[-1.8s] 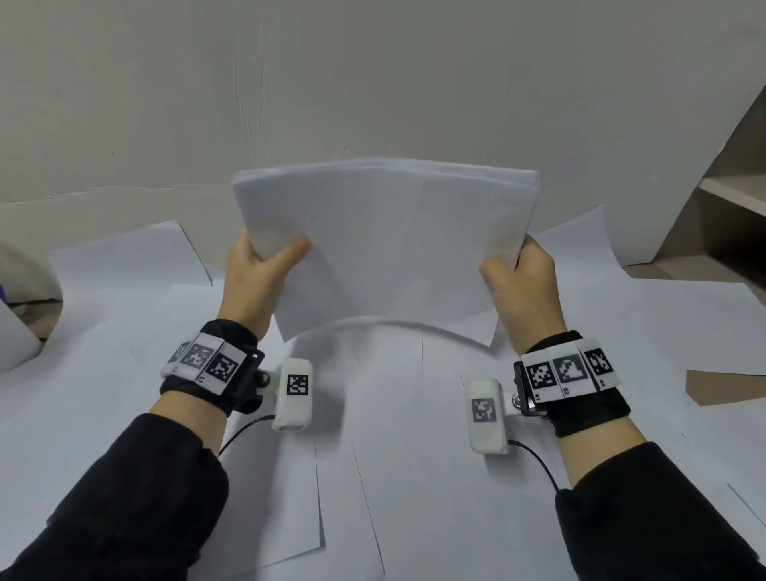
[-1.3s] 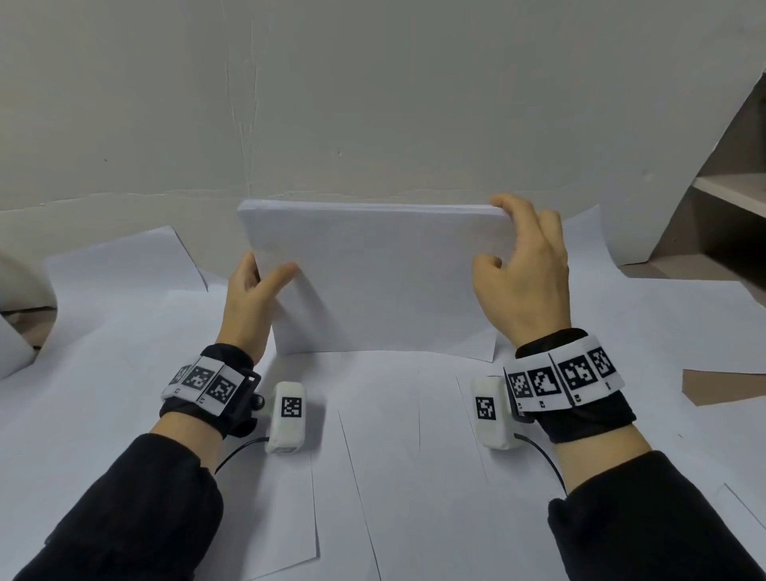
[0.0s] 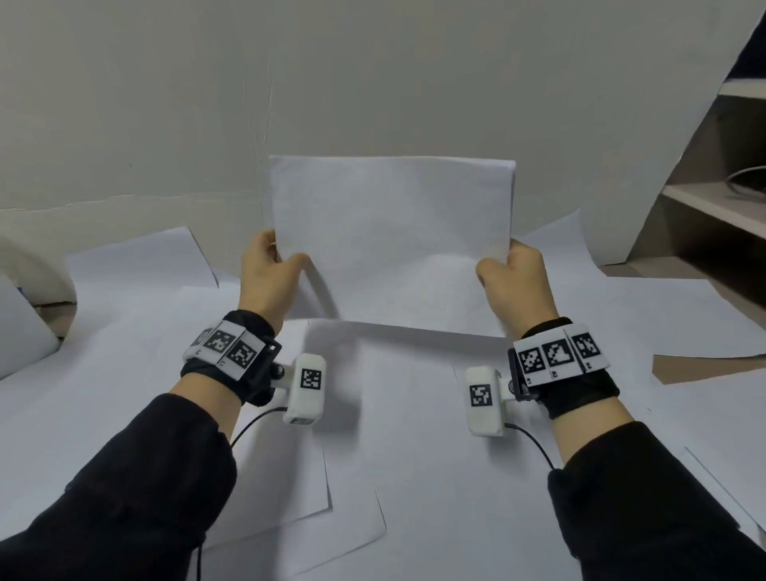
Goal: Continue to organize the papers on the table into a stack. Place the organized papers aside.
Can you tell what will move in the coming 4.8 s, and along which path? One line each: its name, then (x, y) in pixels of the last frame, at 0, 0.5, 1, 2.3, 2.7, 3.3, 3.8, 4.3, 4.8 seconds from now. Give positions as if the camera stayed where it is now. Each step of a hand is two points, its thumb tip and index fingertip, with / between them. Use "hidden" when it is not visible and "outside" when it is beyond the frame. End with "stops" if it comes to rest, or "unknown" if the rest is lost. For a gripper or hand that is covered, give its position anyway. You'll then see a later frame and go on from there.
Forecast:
neat stack of white paper: (394, 243) (575, 221) outside outside stops
fanned bundle of loose white sheets: hidden hidden hidden hidden hidden (532, 331) (687, 232) (698, 95) (435, 322)
left hand: (304, 259)/(292, 240) (468, 272)/(472, 256) (656, 370)/(672, 327) (551, 366)/(548, 372) (384, 439)/(365, 429) (421, 511)/(410, 414) (414, 529)/(411, 421) (473, 327)/(472, 329) (371, 367)/(365, 340)
right hand: (488, 271)/(482, 268) (643, 316)/(632, 318) outside (750, 478)/(753, 478) (610, 415)/(627, 420) (614, 369)/(624, 367) outside outside (550, 300)/(548, 291)

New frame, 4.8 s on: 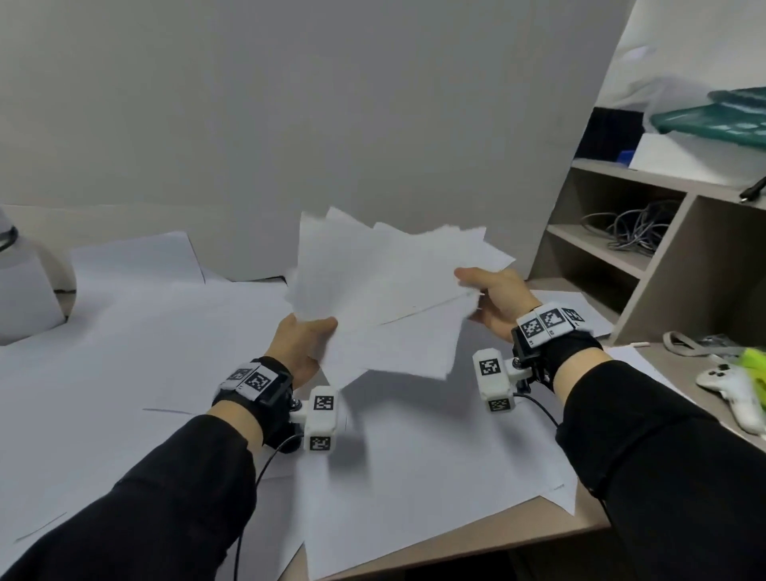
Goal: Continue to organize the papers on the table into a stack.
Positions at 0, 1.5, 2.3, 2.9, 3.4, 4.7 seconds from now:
fanned bundle of loose white sheets: (383, 294) (346, 328) (349, 333) (347, 316) (352, 323) (334, 313)
bunch of loose white sheets: hidden (449, 288) (481, 175) (391, 203) hidden hidden
left hand: (338, 326)/(333, 311) (302, 352)/(303, 334) (306, 353)/(309, 337) (304, 337)/(311, 331) (261, 306)/(281, 309) (300, 350)/(302, 326)
right hand: (453, 276)/(453, 273) (506, 299)/(512, 303) (555, 177)/(544, 177) (495, 230)/(491, 235) (463, 325)/(459, 331) (416, 330)/(421, 336)

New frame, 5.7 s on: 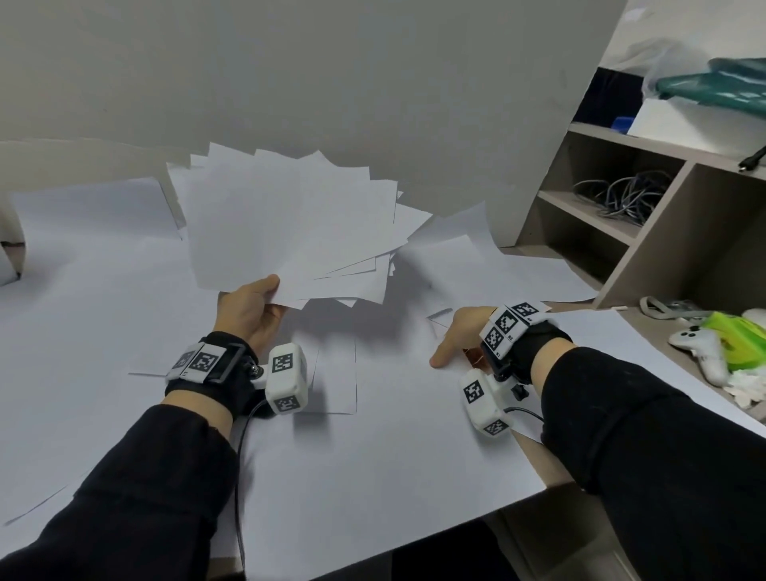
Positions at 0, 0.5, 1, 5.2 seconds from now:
fanned bundle of loose white sheets: (293, 228) (297, 229) (296, 229) (366, 281)
left hand: (278, 283)/(279, 281) (279, 283)/(274, 277) (278, 284)/(279, 279) (284, 264)/(308, 287)
right hand: (429, 365)/(454, 358) (467, 323)/(476, 322) (425, 290)/(428, 297) unknown

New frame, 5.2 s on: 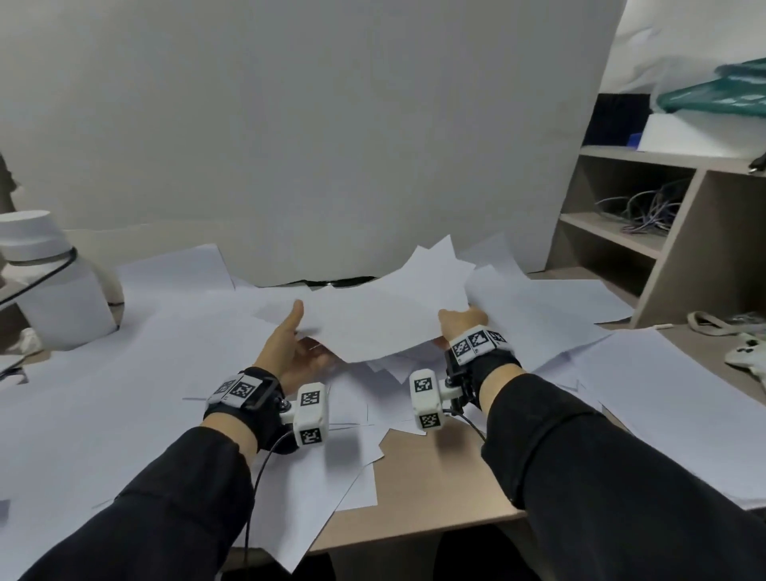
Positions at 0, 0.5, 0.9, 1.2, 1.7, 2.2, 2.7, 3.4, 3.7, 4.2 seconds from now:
fanned bundle of loose white sheets: (377, 314) (345, 326) (331, 321) (331, 333) (330, 332) (324, 325) (304, 323) (313, 318) (317, 330) (315, 322)
left hand: (305, 304)/(327, 322) (304, 350)/(304, 338) (282, 338)/(282, 324) (276, 342)/(277, 331) (278, 342)/(280, 346) (289, 339)/(295, 340) (270, 344)/(267, 333) (257, 329)/(264, 318) (275, 335)/(283, 335) (260, 342)/(262, 329)

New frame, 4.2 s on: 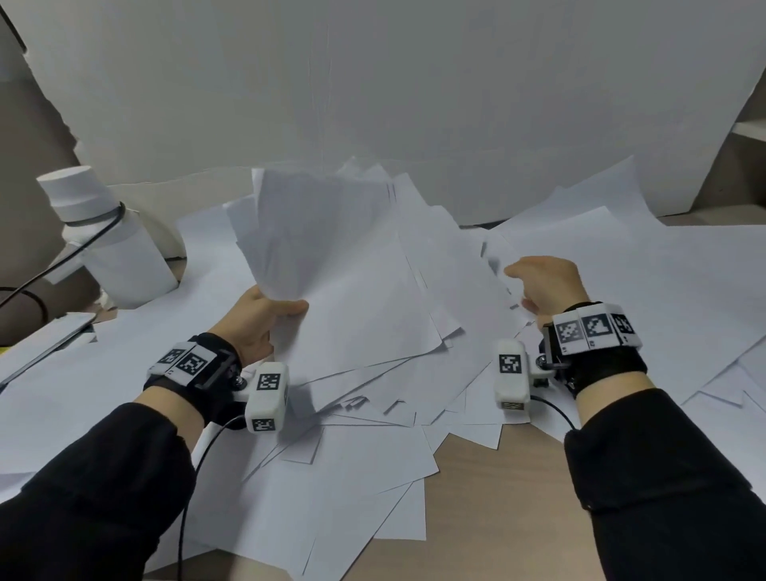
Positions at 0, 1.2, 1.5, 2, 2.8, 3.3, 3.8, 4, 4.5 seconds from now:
fanned bundle of loose white sheets: (365, 287) (388, 293) (389, 299) (382, 306) (385, 306) (385, 315) (391, 308) (378, 277) (378, 275)
left hand: (304, 310)/(305, 297) (335, 315)/(337, 315) (323, 314)/(330, 305) (334, 331)/(332, 318) (325, 323)/(319, 334) (306, 326)/(300, 330) (322, 327)/(333, 303) (309, 311)/(312, 272) (305, 308)/(312, 273)
right hand: (506, 276)/(508, 281) (464, 273)/(466, 290) (483, 284)/(489, 288) (465, 308)/(469, 305) (524, 274)/(539, 274) (503, 303)/(502, 301) (493, 292)/(492, 297) (500, 291)/(506, 290) (484, 273)/(479, 279)

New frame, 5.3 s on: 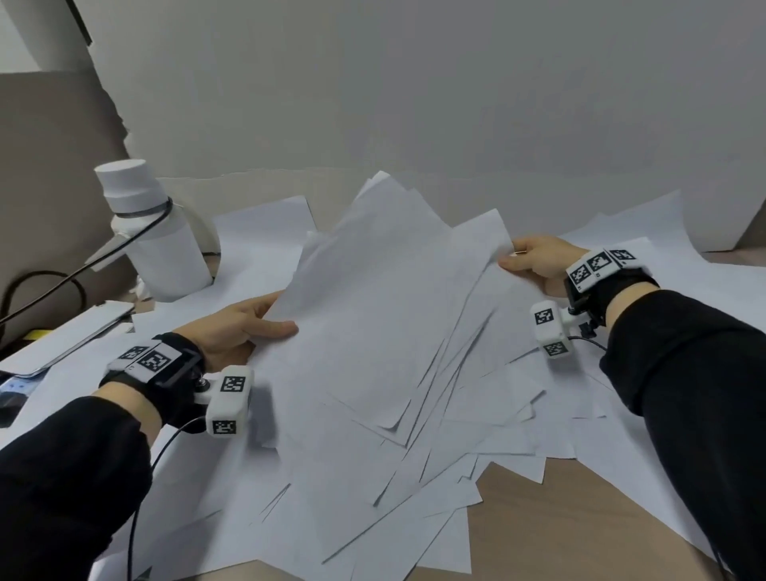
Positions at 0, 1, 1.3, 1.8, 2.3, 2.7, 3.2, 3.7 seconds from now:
fanned bundle of loose white sheets: (389, 329) (368, 289) (350, 282) (376, 299) (377, 304) (368, 285) (372, 285) (409, 313)
left hand: (294, 333)/(316, 303) (296, 313)/(298, 302) (285, 310)/(286, 299) (297, 326)/(304, 313) (301, 330)/(305, 312) (299, 314)/(302, 302) (310, 315)/(312, 302) (327, 320)/(335, 330)
right hand: (501, 267)/(491, 262) (477, 261)/(482, 266) (486, 277)/(496, 281) (504, 212)/(506, 216) (493, 225)/(498, 225) (501, 218)/(502, 226) (501, 264)/(507, 271) (512, 202)/(512, 202)

